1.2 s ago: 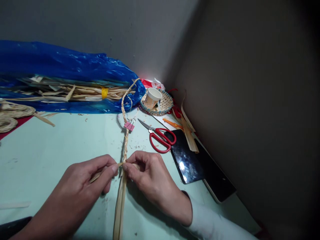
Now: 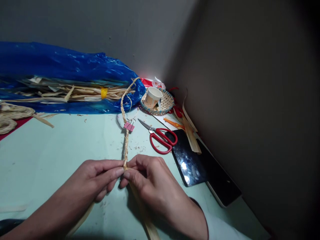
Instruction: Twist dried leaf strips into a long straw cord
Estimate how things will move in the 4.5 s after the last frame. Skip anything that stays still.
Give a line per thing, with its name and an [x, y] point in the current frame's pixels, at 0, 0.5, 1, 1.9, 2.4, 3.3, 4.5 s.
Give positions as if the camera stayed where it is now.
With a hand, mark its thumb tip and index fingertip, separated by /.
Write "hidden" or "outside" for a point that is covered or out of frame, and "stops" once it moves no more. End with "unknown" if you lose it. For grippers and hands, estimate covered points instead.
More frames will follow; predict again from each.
braided straw cord: [126, 142] [127, 142] [125, 143] [122, 144] [123, 143] [122, 143] [120, 144]
left hand: [129, 169]/[126, 184] [128, 169]/[121, 185] [127, 170]/[118, 184] [117, 175]/[118, 190] [108, 189]/[119, 190] [128, 172]/[123, 177] [122, 182]/[116, 191]
right hand: [125, 171]/[120, 182] [130, 175]/[136, 186] [121, 200]/[115, 199] [117, 171]/[123, 194] [117, 172]/[129, 192] [120, 175]/[108, 203] [113, 177]/[118, 178]

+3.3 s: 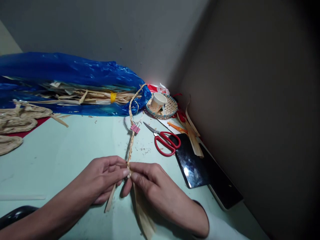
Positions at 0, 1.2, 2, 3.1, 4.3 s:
left hand: [137, 170]/[131, 174] [131, 178]/[125, 187] [128, 178]/[117, 196] [120, 180]/[122, 194] [133, 174]/[129, 185]
right hand: [130, 172]/[120, 195] [124, 173]/[127, 175] [128, 173]/[131, 183] [127, 175]/[130, 182] [122, 175]/[128, 184]

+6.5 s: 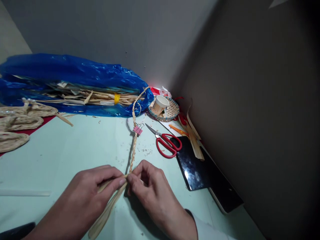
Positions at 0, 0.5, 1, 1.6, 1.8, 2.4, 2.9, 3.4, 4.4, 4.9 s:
right hand: [126, 176]/[131, 186] [125, 173]/[130, 184] [124, 175]/[129, 187] [130, 202]/[123, 211] [126, 204]/[122, 210] [127, 178]/[125, 193] [130, 179]/[142, 197] [124, 181]/[120, 198] [132, 189]/[131, 191] [131, 193]/[139, 203]

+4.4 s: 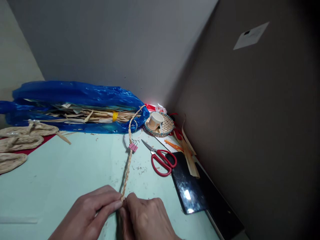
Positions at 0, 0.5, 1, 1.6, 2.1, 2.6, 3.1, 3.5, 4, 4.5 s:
braided straw cord: [130, 160] [128, 164] [128, 162] [125, 160] [124, 159] [120, 162] [119, 154] [117, 153] [111, 126] [112, 130]
left hand: [124, 198]/[123, 217] [128, 202]/[114, 217] [127, 205]/[113, 217] [123, 203]/[109, 214] [113, 202]/[102, 210] [94, 181]/[83, 188] [90, 170]/[89, 161] [90, 171]/[89, 161] [98, 146]/[97, 140] [123, 150]/[121, 144]
right hand: [125, 213]/[123, 216] [122, 218]/[130, 231] [116, 221]/[132, 234] [128, 141]/[132, 141] [128, 142]/[129, 141] [129, 139]/[131, 137] [127, 141]/[128, 140] [128, 142]/[129, 141] [129, 138]/[130, 137] [129, 138]/[130, 137]

